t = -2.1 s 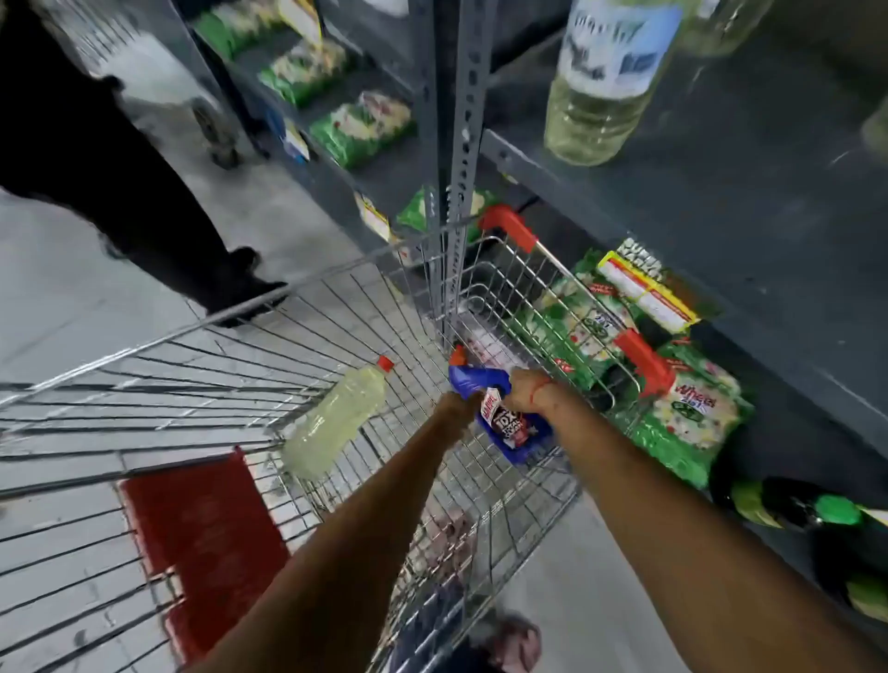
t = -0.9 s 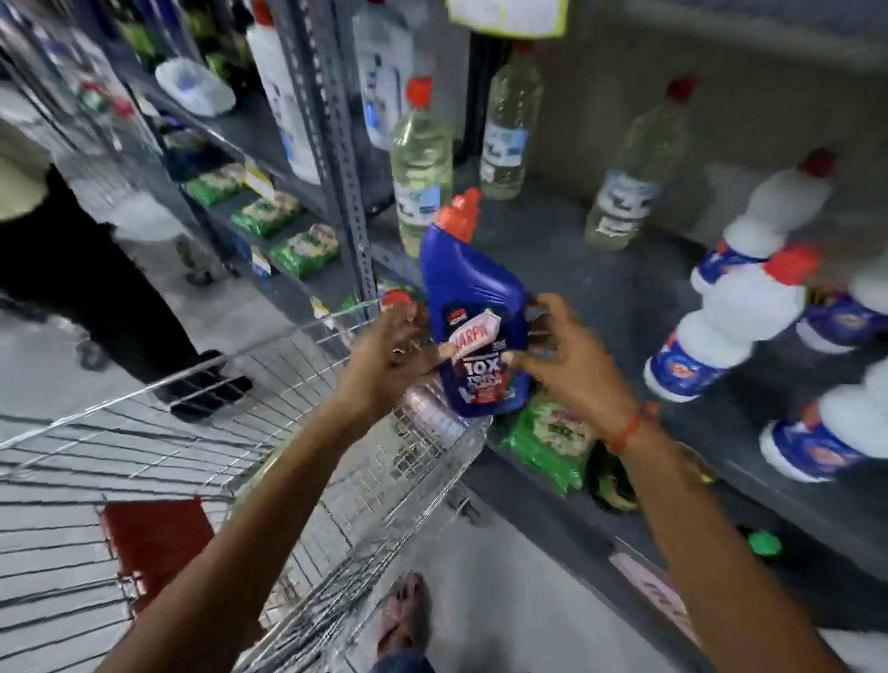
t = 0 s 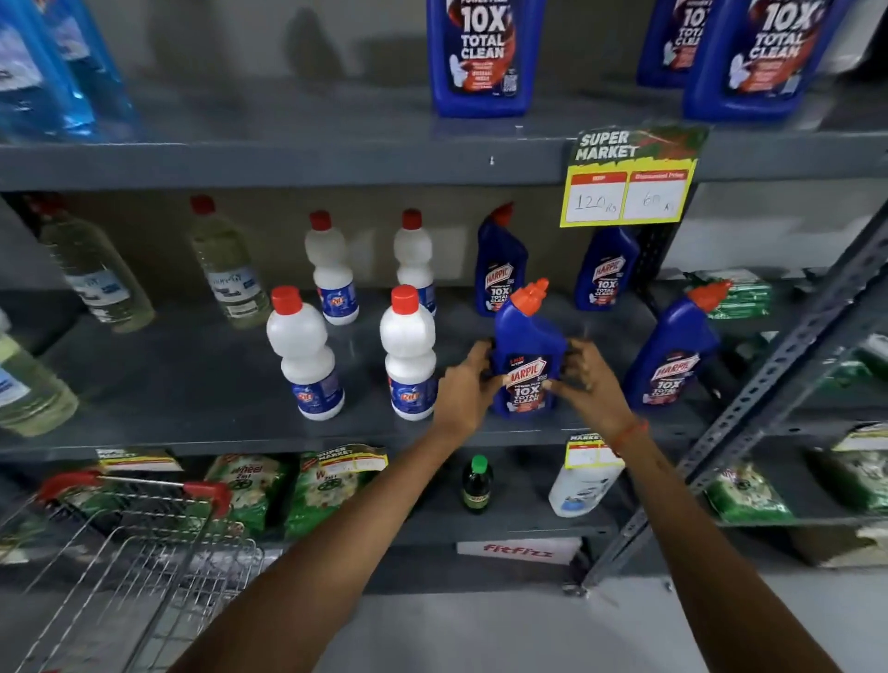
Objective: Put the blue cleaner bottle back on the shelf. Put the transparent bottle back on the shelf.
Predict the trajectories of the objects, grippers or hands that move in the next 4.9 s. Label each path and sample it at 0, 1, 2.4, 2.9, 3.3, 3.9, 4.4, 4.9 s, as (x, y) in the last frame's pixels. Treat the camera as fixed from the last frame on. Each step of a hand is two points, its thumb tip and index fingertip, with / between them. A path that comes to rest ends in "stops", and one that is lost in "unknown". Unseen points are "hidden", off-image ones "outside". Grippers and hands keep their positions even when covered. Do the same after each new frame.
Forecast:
transparent bottle with red cap: outside outside outside outside outside outside (128, 349) (163, 344)
left hand: (506, 379)/(494, 347) (179, 460)/(180, 441) outside outside outside outside (143, 430)/(102, 382) (172, 402)/(145, 361)
right hand: (546, 390)/(557, 350) (250, 454)/(246, 422) outside outside outside outside (130, 397)/(138, 343) (181, 393)/(194, 339)

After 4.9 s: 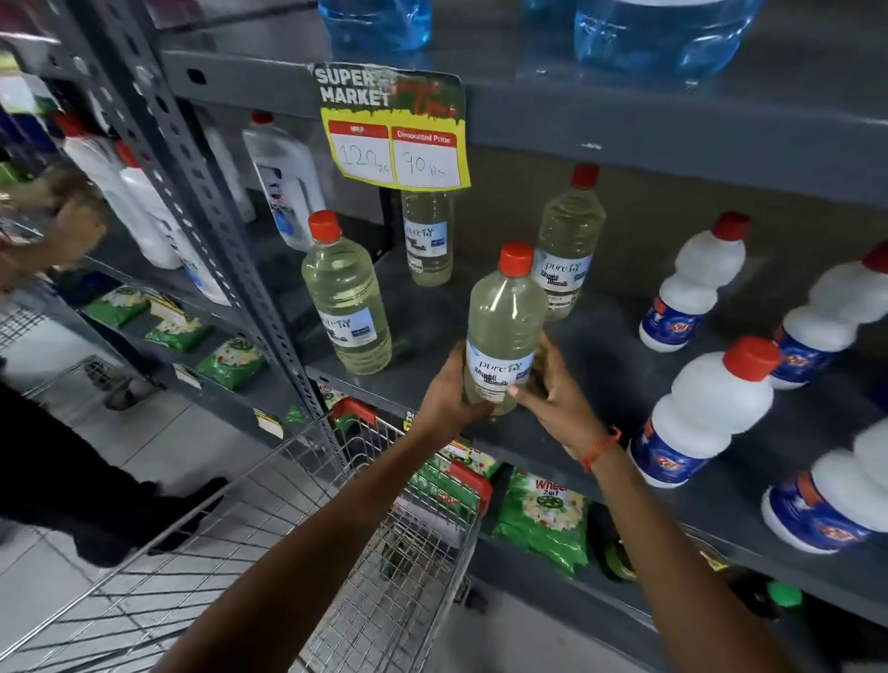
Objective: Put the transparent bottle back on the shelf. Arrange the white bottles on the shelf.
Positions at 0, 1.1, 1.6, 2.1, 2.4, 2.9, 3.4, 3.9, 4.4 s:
transparent bottle with red cap: (502, 330) (510, 337) (517, 338) (520, 343) (516, 342) (491, 347) stops
white bottle with red cap: (701, 413) (701, 413) (701, 413) (701, 413) (701, 413) (701, 413) (675, 406) stops
white bottle with red cap: (839, 495) (839, 495) (839, 495) (839, 495) (839, 495) (839, 495) (856, 467) (854, 470) (860, 473)
left hand: (508, 405)/(482, 344) (384, 362)/(345, 330) (387, 360)/(344, 329) (387, 360)/(346, 328) (395, 359)/(330, 324) (682, 478)/(600, 387) (699, 494)/(652, 449) (696, 492)/(644, 439) (826, 491)/(714, 428)
right hand: (510, 393)/(531, 334) (462, 400)/(513, 375) (460, 396)/(519, 376) (461, 402)/(523, 378) (452, 397)/(543, 371) (714, 498)/(763, 469) (780, 533)/(856, 513) (776, 527)/(856, 515) outside

